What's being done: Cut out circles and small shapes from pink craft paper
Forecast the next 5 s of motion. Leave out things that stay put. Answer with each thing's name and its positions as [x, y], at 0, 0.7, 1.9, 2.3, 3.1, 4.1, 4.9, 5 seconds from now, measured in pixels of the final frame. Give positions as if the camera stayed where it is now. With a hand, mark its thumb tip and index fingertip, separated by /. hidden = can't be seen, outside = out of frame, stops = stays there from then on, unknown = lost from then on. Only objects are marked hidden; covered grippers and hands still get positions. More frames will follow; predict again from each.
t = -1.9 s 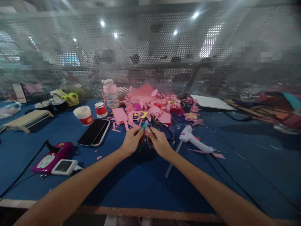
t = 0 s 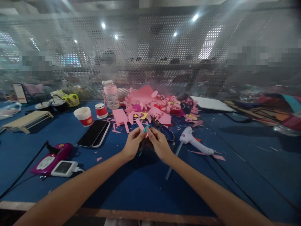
left hand: [147, 131]/[145, 135] [142, 129]/[142, 135] [144, 130]/[142, 140] [145, 130]/[142, 139] [143, 130]/[142, 139] [142, 128]/[142, 136] [146, 128]/[143, 140] [148, 131]/[145, 141]
right hand: [147, 131]/[147, 138] [141, 138]/[146, 139] [146, 140]/[148, 140] [145, 143]/[147, 138] [149, 133]/[150, 142] stops

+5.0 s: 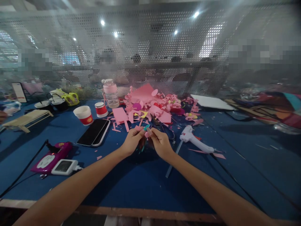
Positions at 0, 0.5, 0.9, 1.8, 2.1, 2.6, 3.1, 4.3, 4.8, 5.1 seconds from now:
left hand: [148, 129]/[145, 139] [151, 132]/[148, 141] [148, 130]/[145, 134] [145, 127]/[141, 135] [145, 127]/[143, 133] [147, 129]/[144, 136] [146, 127]/[142, 133] [147, 128]/[146, 135] [147, 130]/[144, 137] [149, 135]/[150, 125]

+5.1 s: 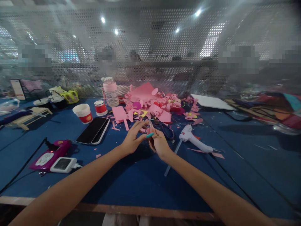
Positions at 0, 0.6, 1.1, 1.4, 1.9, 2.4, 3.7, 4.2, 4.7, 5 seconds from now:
left hand: [149, 134]/[150, 124] [149, 135]/[151, 127] [150, 135]/[150, 126] [150, 134]/[152, 130] [150, 135]/[150, 127] [150, 134]/[150, 128] [149, 131]/[147, 123] [149, 132]/[148, 124] [148, 130]/[148, 125] [147, 128]/[147, 126]
right hand: [149, 125]/[148, 135] [147, 127]/[147, 134] [149, 126]/[148, 136] [147, 129]/[148, 135] [149, 127]/[149, 135] [148, 130]/[149, 136] [154, 124]/[154, 123] [150, 130]/[155, 124] [157, 131]/[162, 120] [155, 133]/[161, 121]

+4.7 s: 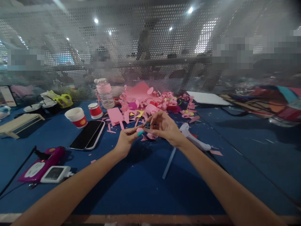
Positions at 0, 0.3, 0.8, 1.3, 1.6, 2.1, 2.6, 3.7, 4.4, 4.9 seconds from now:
left hand: [142, 131]/[142, 126] [141, 129]/[142, 127] [140, 128]/[141, 123] [146, 136]/[145, 126] [143, 134]/[144, 127] [143, 134]/[143, 126] [143, 134]/[144, 128] [143, 135]/[144, 127] [144, 134]/[145, 126] [145, 134]/[148, 129]
right hand: [151, 132]/[156, 120] [150, 134]/[155, 122] [151, 122]/[155, 123] [143, 127]/[143, 133] [143, 126]/[144, 133] [143, 127]/[145, 136] [143, 127]/[145, 135] [142, 127]/[145, 134] [141, 128]/[146, 135] [141, 129]/[143, 134]

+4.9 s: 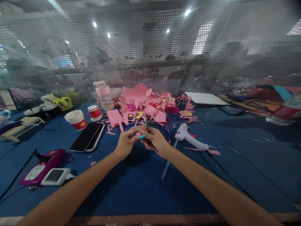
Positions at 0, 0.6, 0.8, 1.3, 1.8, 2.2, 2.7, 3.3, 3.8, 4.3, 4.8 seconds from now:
left hand: [144, 135]/[146, 130] [143, 138]/[144, 129] [143, 137]/[144, 128] [143, 136]/[144, 128] [143, 137]/[145, 128] [143, 136]/[144, 129] [143, 137]/[145, 130] [144, 137]/[145, 129] [144, 136]/[144, 128] [146, 138]/[146, 128] [136, 128]/[140, 128]
right hand: [139, 130]/[142, 135] [142, 128]/[138, 132] [144, 127]/[141, 134] [143, 127]/[141, 133] [144, 127]/[143, 133] [142, 128]/[140, 131] [141, 131]/[142, 135] [146, 126]/[139, 134] [141, 129]/[141, 136] [146, 125]/[141, 134] [142, 127]/[145, 135]

